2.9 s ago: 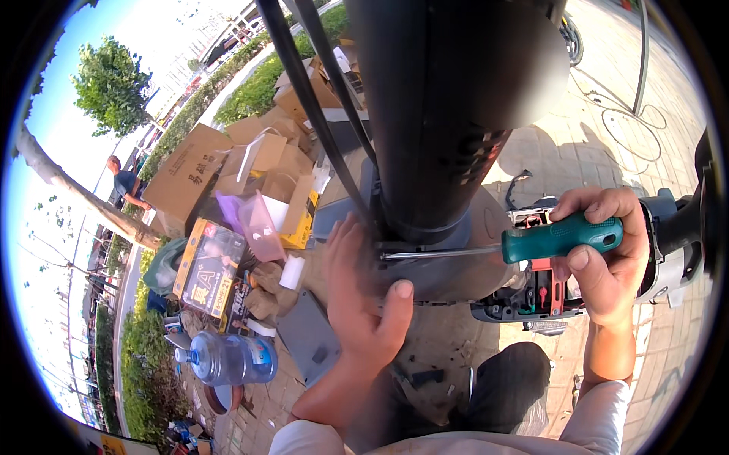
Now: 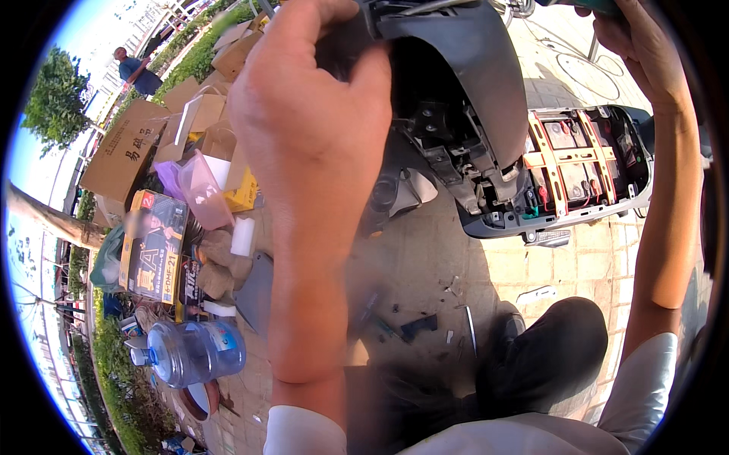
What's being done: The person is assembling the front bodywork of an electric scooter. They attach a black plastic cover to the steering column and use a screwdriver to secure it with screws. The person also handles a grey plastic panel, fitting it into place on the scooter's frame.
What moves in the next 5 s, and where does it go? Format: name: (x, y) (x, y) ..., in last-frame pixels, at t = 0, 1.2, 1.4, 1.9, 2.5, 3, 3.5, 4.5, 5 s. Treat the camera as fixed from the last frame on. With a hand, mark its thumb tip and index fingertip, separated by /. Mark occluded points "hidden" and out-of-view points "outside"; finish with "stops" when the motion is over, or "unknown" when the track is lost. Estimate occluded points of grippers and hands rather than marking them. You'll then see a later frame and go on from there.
green-handled screwdriver: (581, 3) (542, 24) (539, 33) (540, 19) (547, 27) (545, 33) (546, 18) (545, 33) (550, 31)
left hand: (377, 41)/(343, 14) (373, 91)/(346, 27) (372, 92)/(348, 33) (363, 91)/(347, 43) outside (388, 14)/outside (386, 10)/outside (373, 95)/(376, 38) (380, 84)/(362, 33)

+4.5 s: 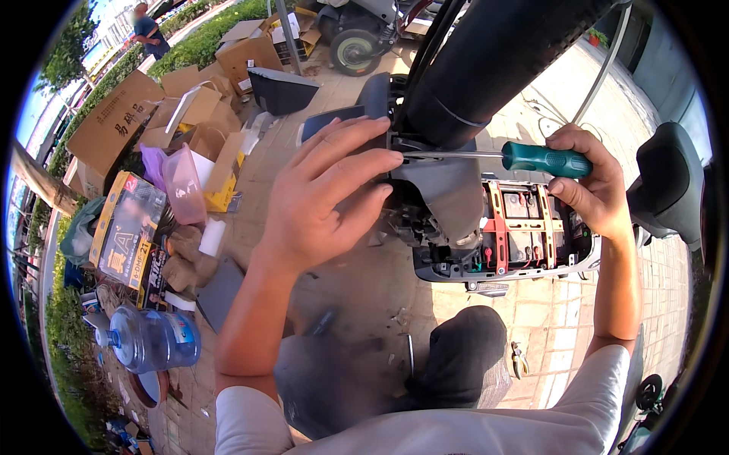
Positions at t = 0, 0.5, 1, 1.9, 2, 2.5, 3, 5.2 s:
green-handled screwdriver: (515, 156) (518, 158) (521, 151) (522, 159) (521, 158) (516, 151) (514, 155) (636, 212)
left hand: (375, 188)/(390, 155) (381, 180)/(381, 146) (379, 178)/(381, 150) (409, 195)/(406, 148) (430, 213)/(389, 127) (441, 193)/(380, 129) (442, 194)/(383, 131) (367, 336)/(368, 333)
right hand: (550, 193)/(553, 149) (570, 173)/(549, 144) (570, 172)/(560, 138) (578, 160)/(564, 146) (581, 155)/(563, 142) (582, 140)/(557, 121) (565, 144)/(556, 120) (645, 219)/(633, 191)

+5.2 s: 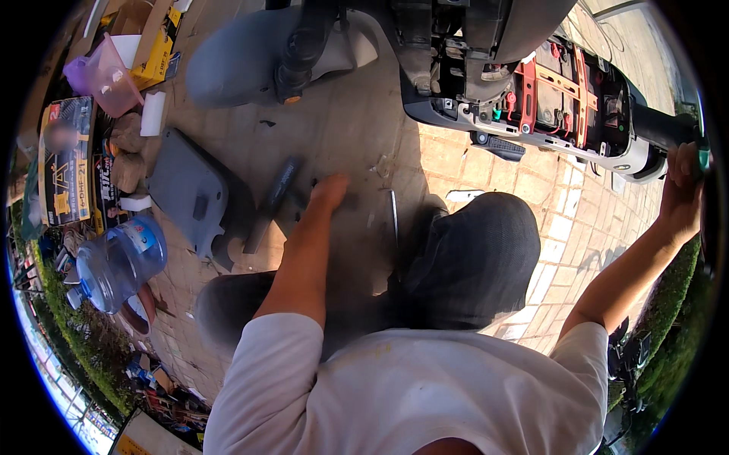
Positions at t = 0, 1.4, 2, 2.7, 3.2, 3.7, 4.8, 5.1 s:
green-handled screwdriver: hidden (499, 80) (492, 83) (652, 155) (651, 93) hidden (598, 24) (614, 142)
left hand: (342, 191)/(343, 187) (355, 95)/(354, 94) (324, 108)/(327, 116) unknown

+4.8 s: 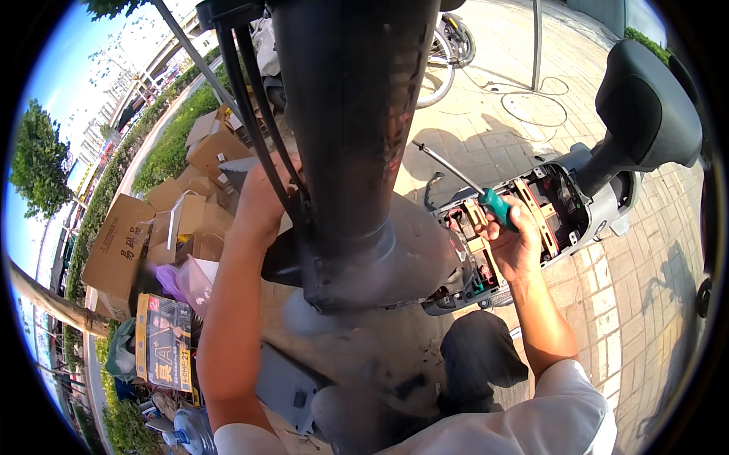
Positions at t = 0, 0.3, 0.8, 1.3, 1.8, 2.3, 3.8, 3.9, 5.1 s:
green-handled screwdriver: (487, 199) (516, 280) (476, 326) (548, 279) (478, 135) hidden hidden hidden hidden
left hand: (293, 158)/(305, 164) (390, 359)/(363, 312) (388, 366)/(392, 358) (439, 372)/(430, 361) (320, 175)/(324, 186) (325, 171)/(337, 185) (315, 181)/(330, 186) stops
right hand: (516, 207)/(503, 198) (545, 273)/(530, 252) (494, 321)/(496, 300) (573, 275)/(572, 253) (515, 125)/(516, 107) (459, 114)/(458, 96) (465, 150)/(486, 140) (466, 149)/(486, 139) (456, 151)/(460, 138)

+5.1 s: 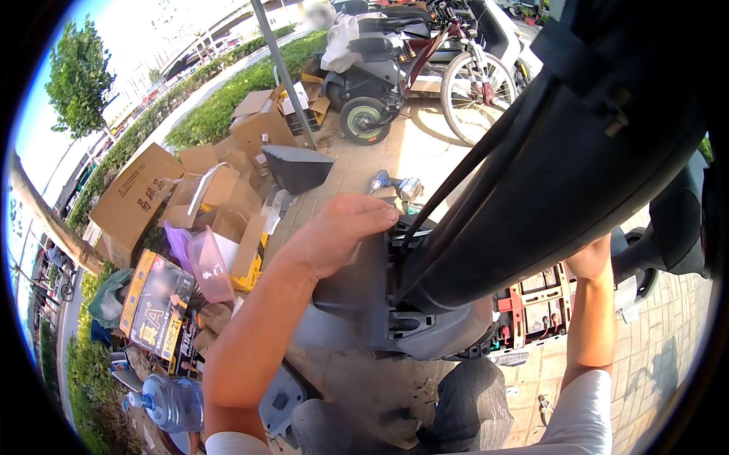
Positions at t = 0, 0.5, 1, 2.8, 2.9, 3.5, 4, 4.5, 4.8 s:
green-handled screwdriver: hidden hidden hidden hidden hidden (486, 216) (493, 211) (498, 216) (495, 199)
left hand: (392, 213)/(401, 221) (386, 213)/(397, 217) (388, 216)/(401, 219) (370, 184)/(378, 184) (369, 183)/(378, 181) (383, 190)/(389, 191) (376, 187)/(383, 194) (388, 210)/(387, 194) (388, 213)/(395, 207)

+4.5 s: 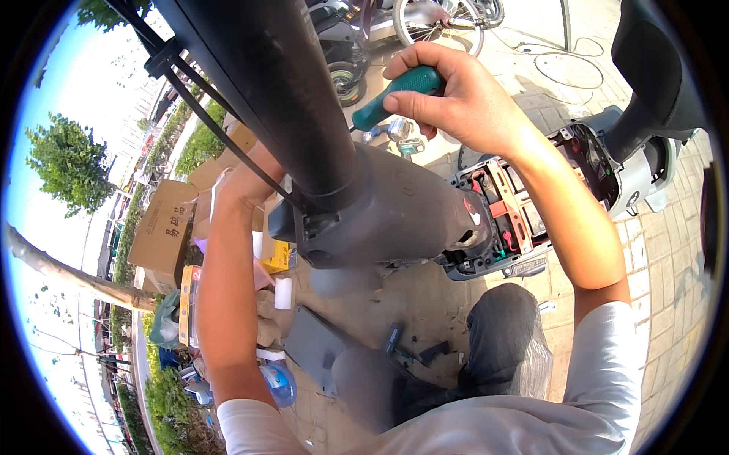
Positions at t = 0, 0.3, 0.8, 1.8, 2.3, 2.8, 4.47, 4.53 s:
green-handled screwdriver: (374, 111) (370, 99) (423, 75) (460, 74) (477, 74) (455, 74) hidden hidden
left hand: (311, 147)/(314, 136) (313, 149)/(321, 143) (321, 129)/(333, 143) (324, 123)/(346, 129) (320, 123)/(338, 133) (274, 144)/(294, 146) outside outside
right hand: (390, 103)/(393, 81) (381, 84)/(383, 67) (401, 44)/(401, 52) (485, 42)/(464, 55) (471, 41)/(454, 56) (481, 42)/(471, 44) (380, 381)/(400, 363) (352, 368)/(376, 351)

